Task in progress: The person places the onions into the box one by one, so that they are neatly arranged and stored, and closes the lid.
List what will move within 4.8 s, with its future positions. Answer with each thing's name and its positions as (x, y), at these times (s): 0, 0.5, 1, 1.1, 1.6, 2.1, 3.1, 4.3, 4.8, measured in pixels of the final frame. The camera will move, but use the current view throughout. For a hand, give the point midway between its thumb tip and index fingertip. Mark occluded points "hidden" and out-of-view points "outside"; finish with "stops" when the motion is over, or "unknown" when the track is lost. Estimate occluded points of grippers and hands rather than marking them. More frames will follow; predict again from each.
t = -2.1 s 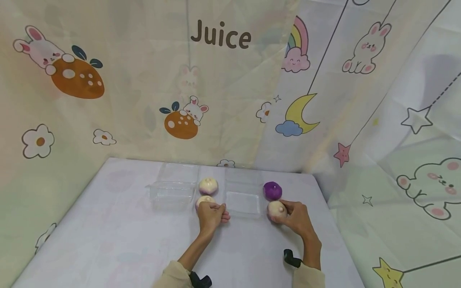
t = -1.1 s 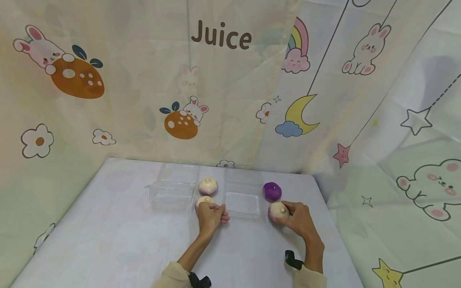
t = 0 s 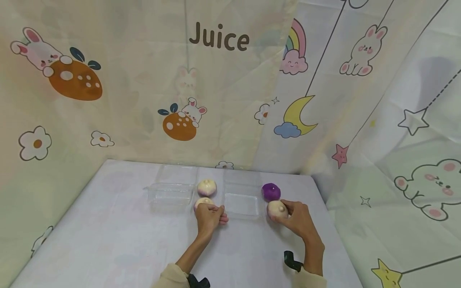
white onion with purple tinge: (277, 211) (277, 211) (275, 211) (274, 210) (272, 208) (268, 207) (260, 204) (252, 204) (248, 204)
right hand: (278, 210) (277, 210) (276, 210) (276, 209) (273, 208) (267, 209) (259, 204) (250, 204) (246, 204)

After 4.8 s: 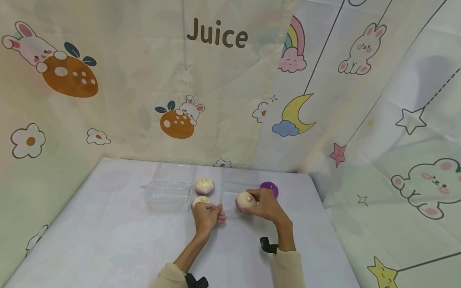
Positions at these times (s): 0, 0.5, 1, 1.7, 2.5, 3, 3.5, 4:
white onion with purple tinge: (246, 202) (241, 202) (237, 201) (232, 202) stops
right hand: (244, 203) (239, 202) (235, 201) (230, 202) stops

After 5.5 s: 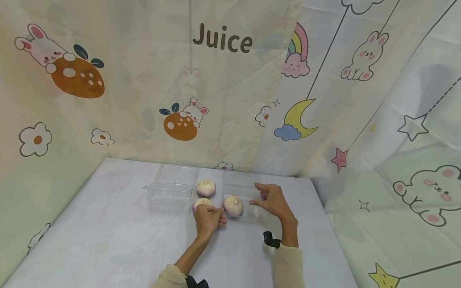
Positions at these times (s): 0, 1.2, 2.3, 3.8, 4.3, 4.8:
right hand: (254, 194) (268, 190) (273, 193) stops

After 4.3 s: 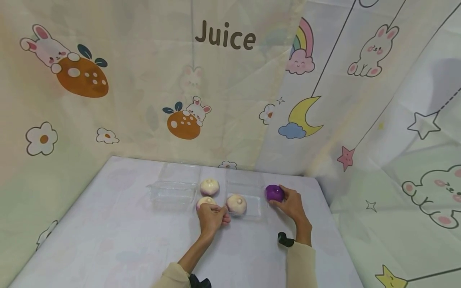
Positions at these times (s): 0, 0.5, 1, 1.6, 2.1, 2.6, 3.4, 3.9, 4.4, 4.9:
purple onion: (274, 194) (275, 193) (276, 196) (277, 196) (279, 195) (278, 195) (269, 196) (266, 197) (262, 197) (261, 198)
right hand: (278, 195) (278, 194) (279, 196) (280, 197) (282, 196) (282, 197) (272, 197) (268, 198) (264, 199) (263, 199)

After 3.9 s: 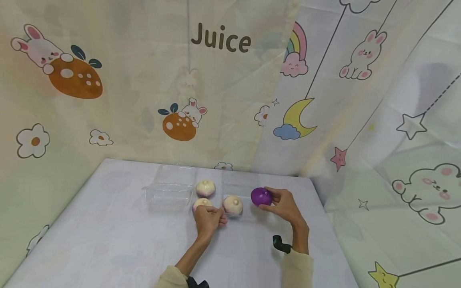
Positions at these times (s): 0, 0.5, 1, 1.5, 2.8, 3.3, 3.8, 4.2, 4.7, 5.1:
purple onion: (261, 198) (258, 198) (257, 199) (254, 201) (251, 203) stops
right hand: (264, 199) (260, 199) (259, 200) (256, 201) (254, 204) stops

